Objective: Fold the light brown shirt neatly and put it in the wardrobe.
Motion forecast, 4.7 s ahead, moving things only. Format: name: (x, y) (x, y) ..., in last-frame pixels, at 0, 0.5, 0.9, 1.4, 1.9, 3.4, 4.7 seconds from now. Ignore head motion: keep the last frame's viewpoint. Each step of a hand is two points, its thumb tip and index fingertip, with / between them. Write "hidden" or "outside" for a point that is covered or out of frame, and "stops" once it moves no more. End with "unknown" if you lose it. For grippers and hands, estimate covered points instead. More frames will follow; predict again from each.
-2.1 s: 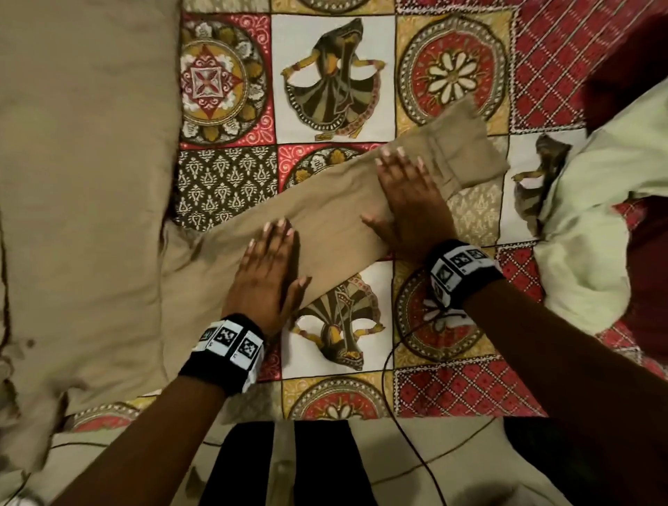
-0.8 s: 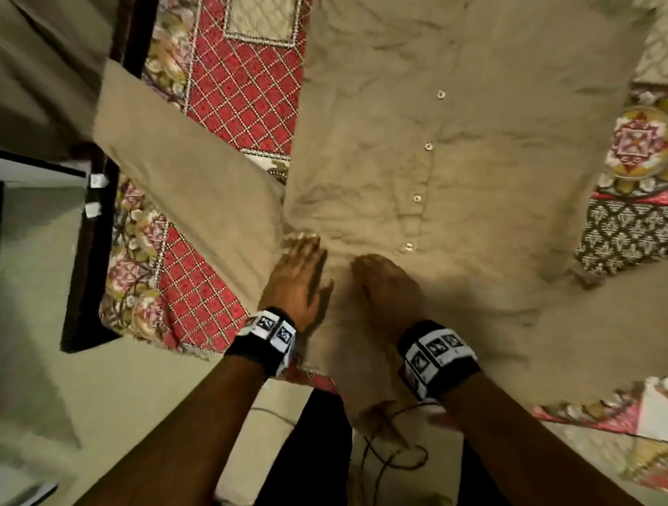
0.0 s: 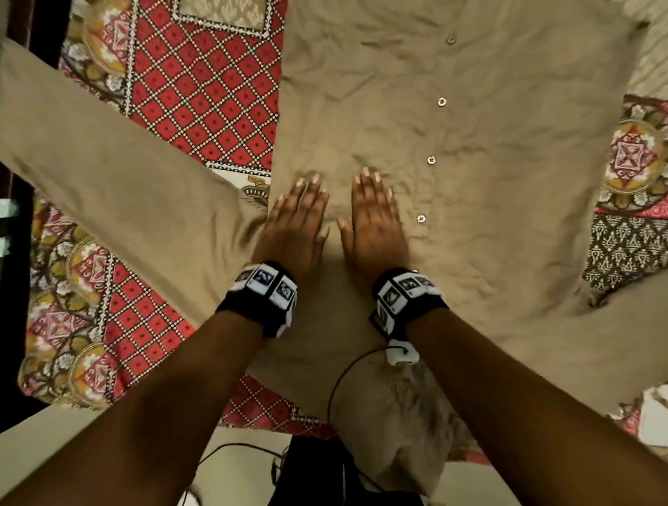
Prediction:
light brown shirt: (428, 203) (428, 203) (428, 203) (428, 203) (428, 203) (428, 203) (375, 207)
left hand: (324, 229)/(321, 195) (307, 191)/(275, 149) (326, 131)/(300, 79) (326, 61)/(335, 19) (323, 72)/outside (126, 188)/(80, 164) outside/(12, 119)
right hand: (342, 220)/(360, 183) (346, 205)/(405, 160) (346, 139)/(373, 93) (339, 80)/(354, 27) (363, 66)/outside (180, 293)/(247, 228) (146, 248)/(197, 170)

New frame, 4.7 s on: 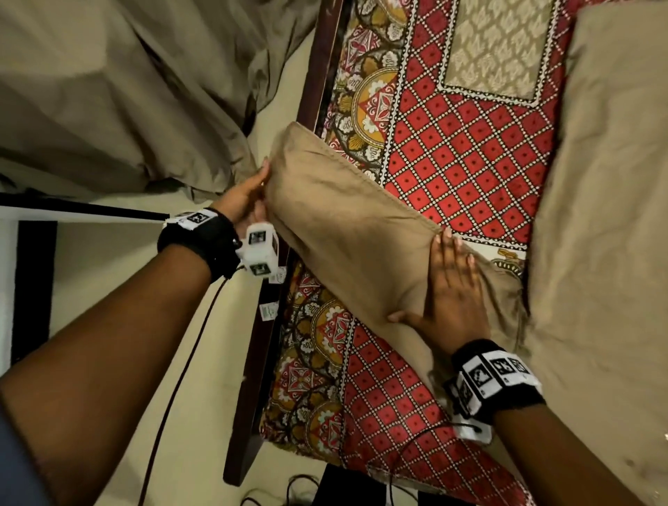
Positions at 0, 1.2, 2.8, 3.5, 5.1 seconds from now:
light brown shirt: (616, 282) outside outside (645, 292) outside
left hand: (275, 165)/(290, 191) (476, 215)/(489, 210) (486, 304)/(464, 306) (537, 340)/(565, 353) outside
right hand: (386, 314)/(441, 239) (643, 295)/(561, 260) outside outside outside

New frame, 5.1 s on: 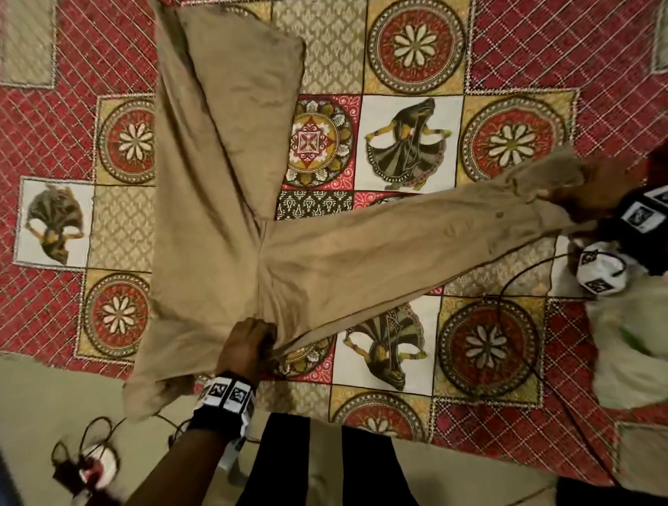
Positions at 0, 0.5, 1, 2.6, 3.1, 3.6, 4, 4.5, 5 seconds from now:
light brown shirt: (230, 214) (233, 215) (234, 222) (249, 215) (255, 208) (247, 199) (235, 221) (233, 220) (242, 233)
right hand: (529, 189)/(550, 183) (547, 204)/(567, 193) (317, 291)/(314, 267) (185, 65)/(202, 86) (293, 64)/(303, 59) (259, 55)/(263, 50) (161, 116)/(155, 93) (172, 82)/(175, 88) (159, 122)/(147, 123)

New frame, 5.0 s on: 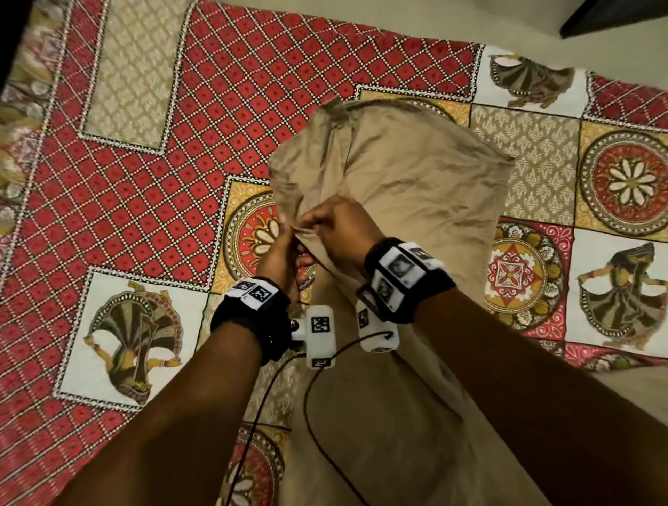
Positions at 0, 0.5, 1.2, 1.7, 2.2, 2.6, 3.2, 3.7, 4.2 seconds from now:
light brown shirt: (381, 360) (380, 345) (397, 317) (395, 314) (385, 335) stops
left hand: (286, 214)/(311, 231) (295, 243)/(304, 234) (373, 176)/(373, 160) (355, 171)/(354, 134) (396, 227)/(380, 168) (399, 235)/(393, 141) (391, 274)/(397, 227) (386, 281)/(346, 204) (367, 328)/(359, 277)
right hand: (320, 226)/(302, 224) (272, 208)/(284, 202) (505, 142)/(524, 129) (506, 143)/(517, 112) (430, 233)/(461, 178) (401, 233)/(413, 160) (409, 267)/(414, 226) (416, 278)/(494, 219) (399, 340)/(452, 293)

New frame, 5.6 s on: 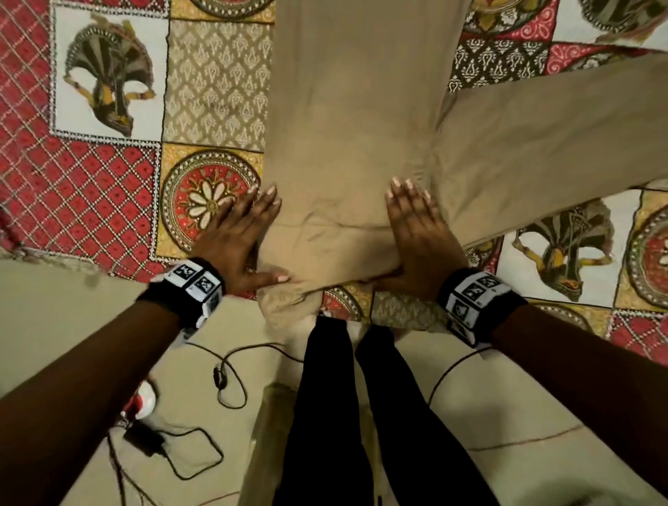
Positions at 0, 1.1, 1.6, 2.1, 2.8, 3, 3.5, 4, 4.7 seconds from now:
light brown shirt: (360, 89) (360, 89) (360, 89) (360, 89) (360, 89) (352, 92) (374, 81) (393, 79) (424, 54)
left hand: (286, 275)/(276, 201) (438, 190)/(420, 145) (514, 188)/(470, 120) outside/(604, 82) outside/(601, 79) (649, 188)/(640, 113) outside outside outside
right hand: (367, 281)/(396, 193) (466, 159)/(482, 124) (583, 150)/(618, 85) outside outside outside outside outside outside

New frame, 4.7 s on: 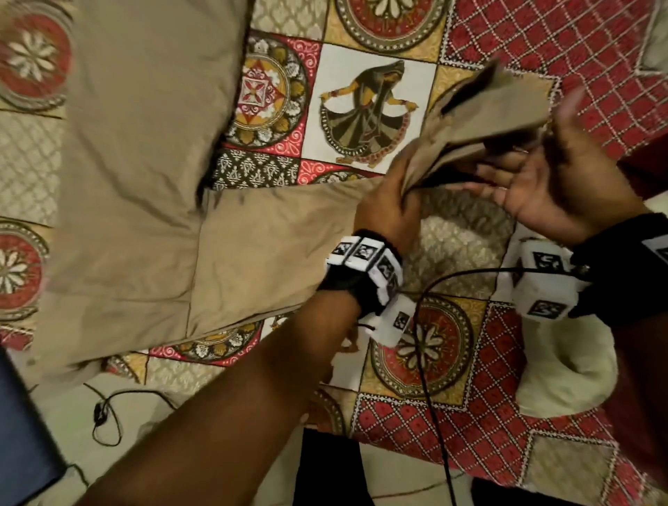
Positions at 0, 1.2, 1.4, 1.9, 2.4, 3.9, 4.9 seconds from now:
light brown shirt: (141, 172) (148, 120) (151, 133) (157, 126) (157, 126) (149, 178) (146, 167)
left hand: (413, 188)/(410, 141) (162, 258)/(162, 266) (160, 261)/(173, 257) (175, 291)/(181, 255) (173, 226)/(168, 164) (62, 290)/(80, 273) (68, 145)/(64, 168)
right hand: (561, 103)/(484, 122) outside outside (182, 232)/(171, 214) (182, 169)/(188, 125) (175, 320)/(150, 282) (167, 154)/(190, 155)

